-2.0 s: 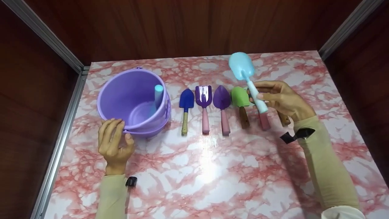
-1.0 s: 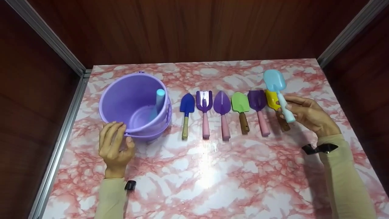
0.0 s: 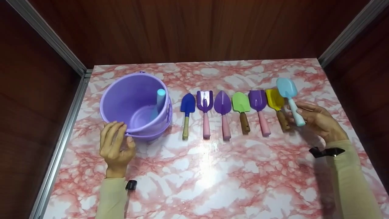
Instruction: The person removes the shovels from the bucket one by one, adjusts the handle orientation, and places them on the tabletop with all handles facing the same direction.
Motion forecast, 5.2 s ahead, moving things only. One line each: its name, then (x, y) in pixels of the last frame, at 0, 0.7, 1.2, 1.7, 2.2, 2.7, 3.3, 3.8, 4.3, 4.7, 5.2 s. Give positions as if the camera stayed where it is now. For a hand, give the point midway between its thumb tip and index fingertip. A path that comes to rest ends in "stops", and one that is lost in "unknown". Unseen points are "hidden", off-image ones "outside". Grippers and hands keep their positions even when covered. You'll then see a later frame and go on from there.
light blue rounded shovel: (290, 99) (294, 102) (295, 104) (295, 105) stops
right hand: (298, 105) (302, 106) (302, 107) (302, 108) (302, 109) (303, 111) (302, 112) (302, 114) (300, 110) (269, 95) (217, 81)

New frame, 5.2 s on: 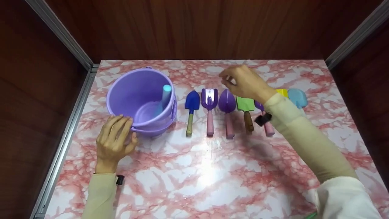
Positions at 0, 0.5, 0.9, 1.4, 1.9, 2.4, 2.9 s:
light blue pointed trowel: (164, 102) (164, 102) (163, 100) (162, 97) (158, 96) (156, 87) (169, 82)
right hand: (223, 79) (171, 85) (162, 94) (157, 99) (155, 92) (159, 83) (181, 76)

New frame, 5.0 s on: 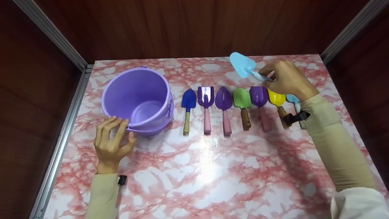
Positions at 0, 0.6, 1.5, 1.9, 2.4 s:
light blue pointed trowel: (251, 71) (277, 80) (303, 94) (308, 98) (316, 100)
right hand: (264, 79) (286, 87) (307, 99) (313, 104) (321, 106)

